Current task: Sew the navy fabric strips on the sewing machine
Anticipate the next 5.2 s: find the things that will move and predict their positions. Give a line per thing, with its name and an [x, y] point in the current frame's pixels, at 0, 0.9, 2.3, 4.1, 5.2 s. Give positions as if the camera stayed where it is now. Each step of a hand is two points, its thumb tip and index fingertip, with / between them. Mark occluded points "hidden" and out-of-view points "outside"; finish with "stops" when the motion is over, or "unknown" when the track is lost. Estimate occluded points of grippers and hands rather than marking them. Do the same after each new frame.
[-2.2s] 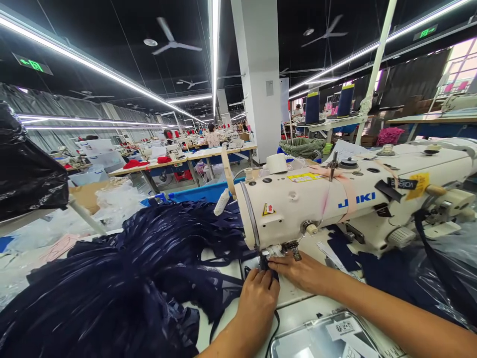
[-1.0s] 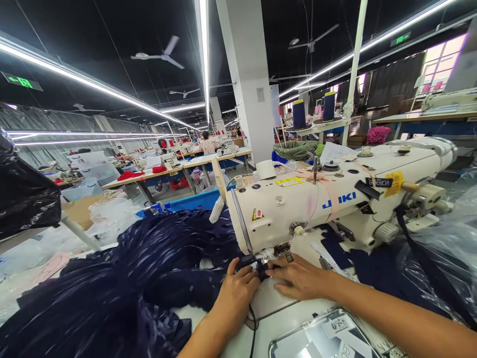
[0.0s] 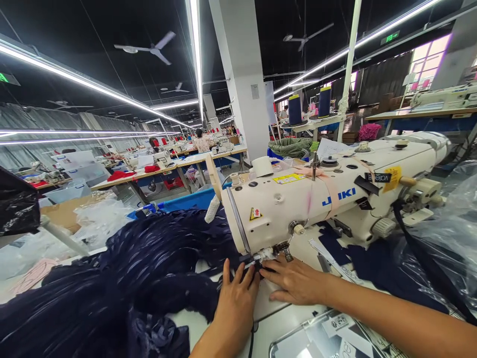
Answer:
navy garment with straps: [227, 282] [229, 270] [230, 267] hidden hidden
left hand: [253, 293]/[262, 275] [249, 278]/[250, 266] [246, 266]/[251, 259] unknown
right hand: [270, 299]/[262, 275] [281, 287]/[273, 271] [282, 275]/[273, 278] [188, 269]/[191, 293] [319, 238]/[314, 241]

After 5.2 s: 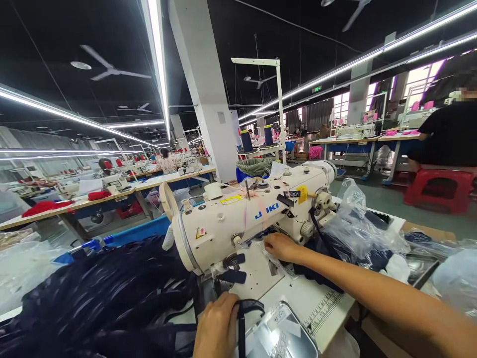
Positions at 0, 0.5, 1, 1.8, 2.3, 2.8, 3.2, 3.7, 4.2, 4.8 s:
navy garment with straps: [220, 313] [200, 306] outside outside stops
long white printed label: [271, 259] [260, 278] [239, 315] [237, 331] [243, 319] [236, 323] [234, 329] stops
left hand: [229, 307]/[239, 312] [211, 307]/[215, 309] [228, 324]/[233, 326] [242, 313]/[239, 333] [246, 311]/[247, 315] [241, 307]/[239, 324] [242, 317]/[238, 339] [243, 319]/[237, 340] [240, 322]/[235, 345] [240, 322]/[235, 349]

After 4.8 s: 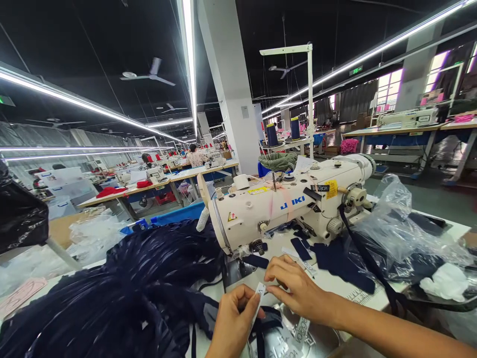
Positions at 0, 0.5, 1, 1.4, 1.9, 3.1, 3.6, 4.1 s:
long white printed label: [258, 298] [254, 297] [255, 287] [261, 283] hidden [254, 302] [256, 297] [256, 298]
left hand: [265, 291]/[260, 313] [261, 290]/[257, 310] [242, 278]/[249, 284] [263, 292]/[260, 290] unknown
right hand: [270, 285]/[270, 288] [279, 281]/[284, 296] [271, 266]/[276, 277] [271, 268]/[276, 279] [273, 271]/[279, 280] [274, 273]/[260, 269] [259, 292]/[255, 295] [258, 292]/[262, 298]

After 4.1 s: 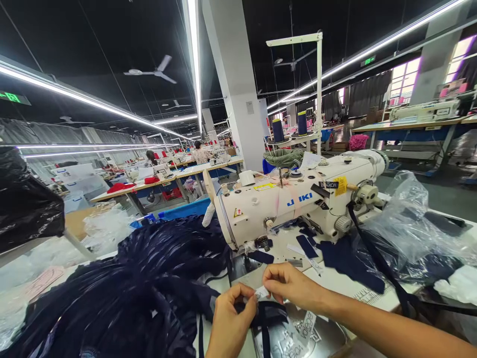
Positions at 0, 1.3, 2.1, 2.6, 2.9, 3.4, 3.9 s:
long white printed label: [262, 292] [260, 295] [268, 284] [269, 271] [267, 263] stops
left hand: [255, 295]/[256, 307] [265, 292]/[260, 292] [265, 281]/[261, 289] [268, 267]/[270, 276] [263, 264]/[270, 265] [260, 272]/[269, 265] [262, 272]/[273, 266]
right hand: [264, 287]/[267, 292] [264, 292]/[266, 294] [282, 278]/[279, 280] [270, 266]/[264, 262] [269, 266]/[268, 268] [273, 265]/[272, 267] [274, 266]/[272, 271]

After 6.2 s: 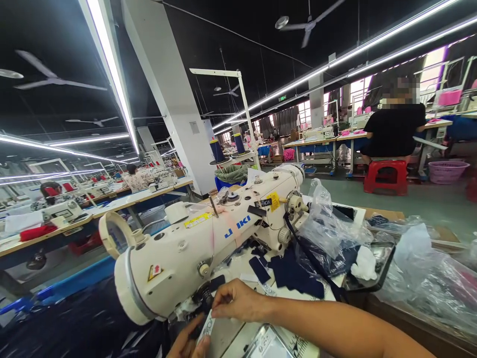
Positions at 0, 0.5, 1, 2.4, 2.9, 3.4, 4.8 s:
navy garment with straps: hidden hidden outside outside outside [174, 353] outside
white printed label: [208, 324] [212, 309] [216, 303] outside outside hidden outside
small navy fabric tab: [259, 270] [259, 270] [259, 270] [259, 270] [259, 270] [258, 271] [198, 333]
right hand: [203, 321]/[214, 315] [216, 298]/[220, 298] [220, 294]/[225, 297] outside outside [269, 277]/[266, 281] [208, 349]/[207, 352]

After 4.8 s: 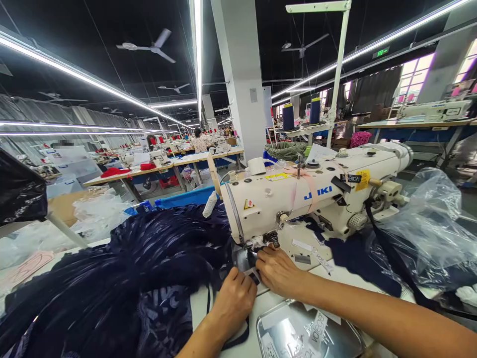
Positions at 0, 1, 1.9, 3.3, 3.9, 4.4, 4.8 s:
navy garment with straps: [240, 271] [244, 268] [244, 264] [242, 262] [236, 259] stops
left hand: [249, 283]/[250, 291] [251, 280]/[254, 288] [254, 276]/[261, 285] [253, 268]/[260, 276] [239, 275]/[254, 272] [242, 269]/[253, 265] [247, 275]/[251, 265]

